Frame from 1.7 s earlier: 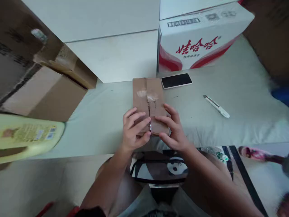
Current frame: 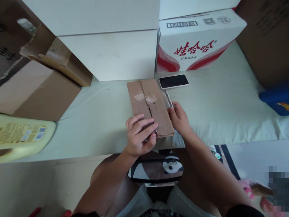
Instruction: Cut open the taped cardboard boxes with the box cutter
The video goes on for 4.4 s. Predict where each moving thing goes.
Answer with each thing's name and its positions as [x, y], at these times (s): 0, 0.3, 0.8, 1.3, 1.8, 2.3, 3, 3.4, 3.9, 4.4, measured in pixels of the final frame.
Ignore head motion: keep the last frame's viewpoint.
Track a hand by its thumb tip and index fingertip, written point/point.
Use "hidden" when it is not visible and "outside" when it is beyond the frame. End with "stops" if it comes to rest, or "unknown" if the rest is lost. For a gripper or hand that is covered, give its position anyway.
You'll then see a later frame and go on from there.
white box cutter: [169, 101] [168, 101] [179, 95] [179, 110] [162, 118] [158, 121] [157, 121] [159, 121] [160, 120] [164, 122]
left hand: [154, 133]/[158, 126] [153, 133]/[158, 126] [154, 133]/[158, 126] [152, 135]/[157, 125] [152, 138]/[156, 126] [154, 137]/[157, 128] [154, 136]/[157, 130] [154, 136]/[157, 129] [154, 136]/[158, 129] [156, 139]/[154, 123]
right hand: [168, 107]/[167, 105] [168, 106]/[167, 109] [173, 104]/[176, 97] [166, 108]/[166, 104] [156, 116]/[152, 106] [155, 118]/[149, 110] [151, 116]/[148, 111] [152, 116]/[148, 111] [154, 116]/[149, 111] [156, 117]/[150, 114]

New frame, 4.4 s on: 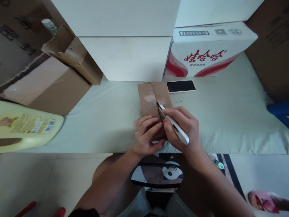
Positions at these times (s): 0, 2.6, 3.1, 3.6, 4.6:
small brown taped cardboard box: [155, 107] [143, 120] [153, 138] [156, 119] outside
white box cutter: [174, 124] [198, 111] stops
right hand: [166, 119]/[160, 115] [181, 117]/[174, 118] [179, 121]/[176, 113] [212, 113]/[187, 119] outside

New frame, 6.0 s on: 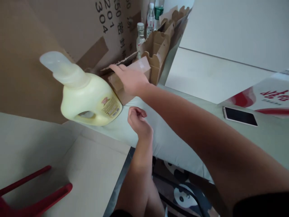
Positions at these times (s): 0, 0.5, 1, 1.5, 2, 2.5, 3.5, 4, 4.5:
small brown taped cardboard box: [129, 81] [186, 117] [247, 152] [212, 141] [222, 118] [241, 137] [244, 138] [239, 143] [227, 140]
left hand: [134, 109]/[139, 115] [149, 112]/[149, 111] [225, 121]/[211, 105] [202, 120]/[201, 117] [197, 112]/[199, 116] [212, 130]/[205, 128] [233, 139]/[224, 131] [225, 131]/[213, 119] [219, 127]/[209, 115]
right hand: [128, 82]/[110, 69] [208, 134]/[208, 130] [255, 195]/[260, 162] [256, 164]/[242, 146] unknown

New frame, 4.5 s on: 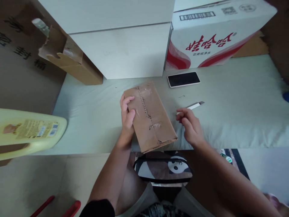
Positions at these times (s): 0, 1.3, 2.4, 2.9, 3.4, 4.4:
white box cutter: [192, 107] [169, 112] [177, 125] [174, 100] [179, 106] hidden
small brown taped cardboard box: [150, 118] [158, 125] [158, 125] [145, 108] [144, 109] [160, 102]
left hand: [134, 110]/[133, 99] [142, 119]/[144, 105] [139, 118]/[140, 105] [124, 105]/[124, 96] [124, 103]/[130, 107] [135, 110]/[136, 103]
right hand: [179, 117]/[173, 111] [171, 121]/[159, 110] [181, 135]/[164, 124] [174, 112]/[169, 107] [174, 117]/[174, 114] [179, 113]/[172, 111]

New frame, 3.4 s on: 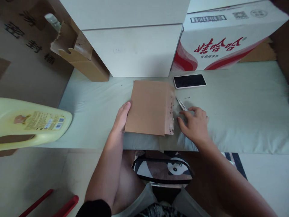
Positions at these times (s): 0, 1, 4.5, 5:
small brown taped cardboard box: [149, 108] [164, 102] hidden [152, 118]
left hand: [130, 101]/[135, 105] [140, 108]/[141, 101] unknown
right hand: [178, 118]/[178, 115] [184, 113]/[177, 112] unknown

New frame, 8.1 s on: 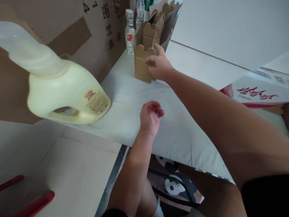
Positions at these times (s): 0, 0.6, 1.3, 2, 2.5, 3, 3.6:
small brown taped cardboard box: [147, 55] [167, 107] [209, 127] [213, 133] [200, 125] [209, 105] [215, 126]
left hand: [150, 102]/[157, 106] [132, 100]/[135, 101] [195, 106]/[186, 106] [211, 116]/[202, 109] [191, 107]/[191, 104] [184, 101]/[186, 110] [204, 133]/[192, 139]
right hand: [149, 69]/[147, 66] [212, 131]/[204, 137] [228, 147]/[265, 140] [244, 160]/[232, 146] [243, 148]/[232, 134] [231, 155]/[222, 132] [246, 149]/[235, 140]

